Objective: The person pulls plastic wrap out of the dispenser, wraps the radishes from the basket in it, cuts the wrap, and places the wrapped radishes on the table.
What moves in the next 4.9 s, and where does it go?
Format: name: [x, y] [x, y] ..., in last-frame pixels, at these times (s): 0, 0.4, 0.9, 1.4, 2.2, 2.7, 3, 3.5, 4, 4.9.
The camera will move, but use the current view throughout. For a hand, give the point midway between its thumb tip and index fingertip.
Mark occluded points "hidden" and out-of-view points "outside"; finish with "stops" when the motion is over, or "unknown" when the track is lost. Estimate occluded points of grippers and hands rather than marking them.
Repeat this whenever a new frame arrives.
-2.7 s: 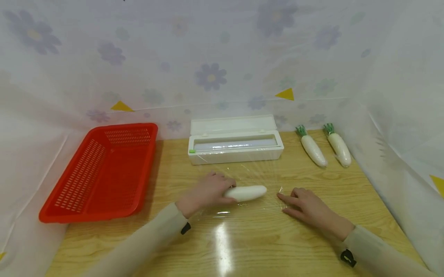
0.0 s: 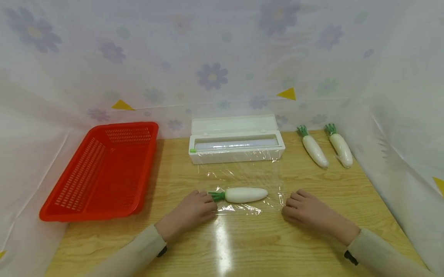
white radish with green top: [241, 195] [241, 195] [241, 195] [241, 195] [241, 189] [240, 191] [241, 189] [242, 186] [241, 183] [239, 174]
sheet of clear plastic wrap: [240, 185] [239, 185] [238, 182] [238, 178] [241, 176] [240, 177] [240, 176] [241, 174] [241, 173] [239, 169]
left hand: [218, 213] [216, 218] [220, 213] [219, 205] [218, 189] [235, 189] [239, 196] [237, 189] [237, 186] [235, 175]
right hand: [286, 215] [286, 211] [285, 200] [284, 193] [281, 183] [278, 183] [278, 183] [267, 180] [251, 185] [251, 175]

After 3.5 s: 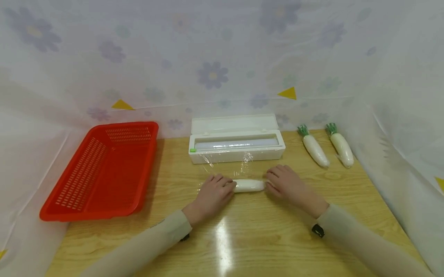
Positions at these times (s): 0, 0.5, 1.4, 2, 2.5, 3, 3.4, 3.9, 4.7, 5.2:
white radish with green top: [241, 185] [241, 183] [239, 174] [239, 169] [238, 166] [238, 166] [237, 168] stops
sheet of clear plastic wrap: [240, 175] [240, 173] [238, 169] [237, 166] [236, 163] [236, 164] [233, 166] [230, 168] [226, 167] [226, 167]
left hand: [237, 189] [237, 185] [235, 175] [232, 170] [232, 166] [231, 168] [229, 166] [203, 149] [199, 149] [198, 150]
right hand: [267, 180] [251, 185] [251, 175] [253, 170] [252, 167] [253, 167] [251, 168] [243, 159] [214, 153] [194, 150]

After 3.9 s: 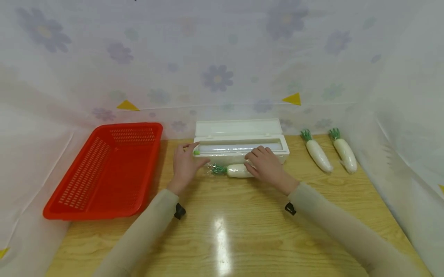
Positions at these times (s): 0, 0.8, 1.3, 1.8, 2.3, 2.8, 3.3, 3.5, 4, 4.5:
green slide cutter: [196, 152] [196, 152] [196, 153] [201, 153] [205, 153] [207, 153] [221, 152] [231, 151] [252, 151] [266, 150]
right hand: [247, 162] [218, 155] [198, 152] [202, 153] [205, 153] [208, 153] [222, 153] [232, 152] [255, 151] [268, 151]

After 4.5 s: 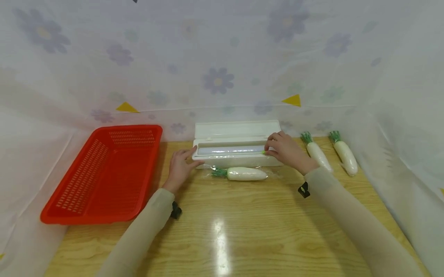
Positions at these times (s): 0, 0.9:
green slide cutter: [266, 152] [281, 151]
right hand: [268, 153] [283, 152]

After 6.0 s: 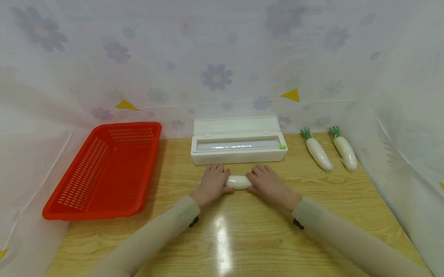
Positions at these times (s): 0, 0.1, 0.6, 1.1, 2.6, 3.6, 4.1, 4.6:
white radish with green top: [239, 182] [238, 182] [239, 199] [240, 194] [239, 181] [240, 188] [239, 193] [239, 184]
sheet of clear plastic wrap: [239, 182] [238, 182] [239, 198] [240, 194] [239, 181] [240, 188] [240, 193] [240, 184]
left hand: [234, 183] [234, 183] [236, 199] [236, 194] [234, 183] [235, 186] [234, 191] [236, 184]
right hand: [248, 184] [248, 183] [250, 197] [251, 192] [252, 180] [254, 189] [258, 190] [257, 185]

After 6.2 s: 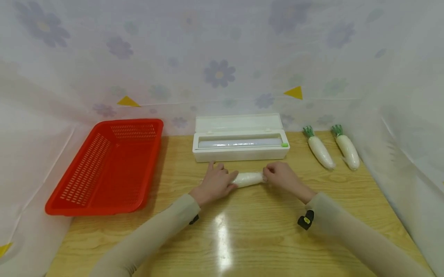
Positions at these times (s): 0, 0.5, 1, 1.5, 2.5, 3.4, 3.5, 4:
left hand: [240, 179] [240, 178] [241, 178] [241, 177] [214, 176] stops
right hand: [267, 175] [265, 175] [259, 178] stops

